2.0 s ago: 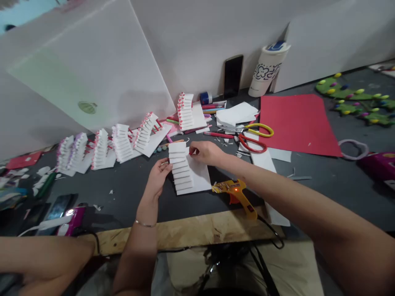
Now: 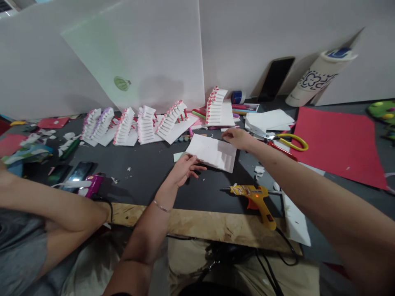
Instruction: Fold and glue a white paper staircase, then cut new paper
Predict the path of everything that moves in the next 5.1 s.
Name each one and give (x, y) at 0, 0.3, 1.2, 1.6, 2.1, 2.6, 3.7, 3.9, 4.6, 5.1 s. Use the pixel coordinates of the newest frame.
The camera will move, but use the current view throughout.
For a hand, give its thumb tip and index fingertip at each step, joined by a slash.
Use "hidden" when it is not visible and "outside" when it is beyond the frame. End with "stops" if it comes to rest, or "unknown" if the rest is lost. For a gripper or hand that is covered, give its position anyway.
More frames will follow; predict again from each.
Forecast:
white paper staircase: (211, 153) (213, 153) (215, 151) (215, 150) (214, 151) (215, 153) (218, 145) (219, 154) (252, 180) (219, 174)
left hand: (200, 155)/(198, 158) (203, 158)/(202, 159) (204, 163)/(205, 157) (205, 164)/(205, 159) (206, 164)/(205, 159) (207, 165)/(207, 161) (199, 158)/(195, 149) (199, 160)/(192, 148) (241, 195)/(214, 165) (211, 181)/(188, 158)
right hand: (225, 139)/(220, 140) (244, 144)/(240, 143) (325, 205)/(325, 193) (284, 168)/(281, 167) (245, 143)/(249, 144) (237, 146)/(231, 142) (236, 150)/(237, 153) (231, 174)/(234, 171) (232, 221)/(229, 193) (284, 227)/(276, 232)

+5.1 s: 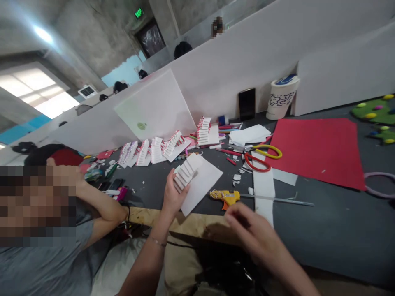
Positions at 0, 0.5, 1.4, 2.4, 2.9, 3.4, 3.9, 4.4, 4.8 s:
white paper staircase: (196, 181) (188, 188) (190, 189) (195, 186) (191, 185) stops
small red stick: (231, 160) (231, 160) (215, 164) (219, 196) (205, 184) (204, 180) stops
left hand: (189, 185)/(174, 170) (179, 190)/(174, 174) (190, 192)/(185, 169) (197, 189)/(192, 166) (198, 183)/(195, 163) stops
right hand: (226, 215)/(226, 221) (242, 169)/(243, 171) (215, 168)/(216, 167) (221, 199)/(219, 201) (207, 187)/(205, 186) (205, 182)/(204, 182) (202, 181)/(200, 181) stops

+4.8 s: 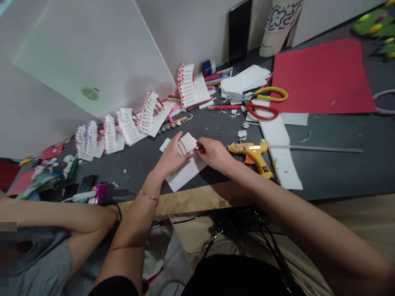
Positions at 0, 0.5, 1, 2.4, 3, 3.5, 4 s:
small red stick: (199, 148) (199, 150) (200, 148) (195, 152) (195, 152) (199, 144) (191, 156)
left hand: (193, 154)/(183, 133) (192, 159)/(179, 133) (187, 167)/(175, 140) (184, 160)/(170, 140) (184, 162)/(171, 142) (183, 162)/(169, 142) (183, 161)/(167, 140)
right hand: (199, 151)/(197, 151) (199, 151)/(197, 151) (200, 152)/(197, 149) (213, 168)/(208, 161) (213, 150)/(211, 150) (203, 144)/(204, 143) (199, 156)/(199, 157)

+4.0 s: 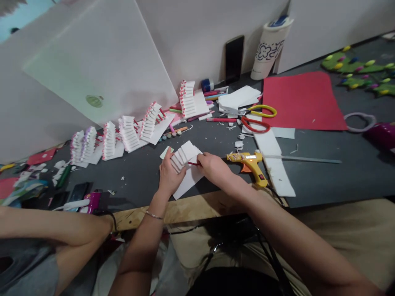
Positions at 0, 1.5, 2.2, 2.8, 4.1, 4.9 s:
white paper staircase: (187, 167) (192, 170) (205, 168) (205, 168) (202, 172) (202, 172)
small red stick: (193, 164) (211, 133) (213, 140) (213, 140) (242, 186) (222, 226)
left hand: (184, 168)/(170, 148) (184, 171)/(174, 152) (197, 167)/(194, 145) (195, 167)/(193, 144) (216, 191)/(216, 186) (224, 214)/(220, 214)
right hand: (201, 164)/(200, 165) (214, 136)/(215, 131) (242, 117)/(245, 119) (245, 113)/(246, 115) (246, 190)/(244, 189) (254, 170)/(258, 161)

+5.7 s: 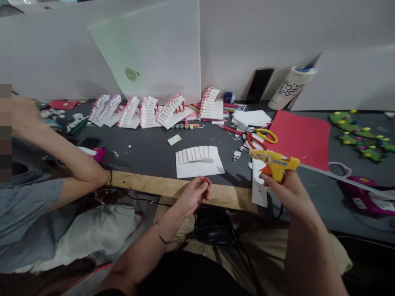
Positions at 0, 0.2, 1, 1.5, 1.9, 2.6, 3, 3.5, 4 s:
white paper staircase: (199, 161) (199, 161) (203, 159) (203, 154) (201, 154) (200, 152) (198, 151) (198, 153) (199, 155)
small red stick: (206, 184) (204, 179) (187, 149) (183, 145) stops
yellow hot glue gun: (276, 162) (268, 163) stops
left hand: (212, 182)/(211, 186) (209, 178)/(205, 186) (195, 161)/(191, 149) (193, 155)/(185, 148) (192, 156)/(184, 147) (192, 155)/(183, 145) (191, 154)/(182, 144) (191, 156)/(183, 145) (191, 158)/(184, 145)
right hand: (260, 174)/(265, 169) (258, 173)/(259, 171) (259, 170)/(262, 177) (256, 167)/(255, 167) (256, 167)/(255, 168) (257, 167)/(256, 170) (257, 167)/(257, 170) (258, 166)/(259, 173) (259, 168)/(258, 175)

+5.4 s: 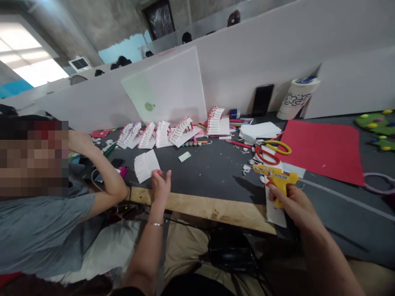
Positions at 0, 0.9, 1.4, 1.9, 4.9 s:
small red stick: (160, 173) (223, 163) (219, 160) hidden (200, 158)
yellow hot glue gun: (278, 179) (272, 144) (301, 141) hidden (281, 165)
left hand: (169, 172)/(162, 173) (224, 164)/(225, 164) (221, 160)/(221, 161) (226, 166)/(224, 167) (215, 188)/(213, 192)
right hand: (266, 185)/(271, 197) (265, 144)/(267, 152) (299, 138)/(293, 148) unknown

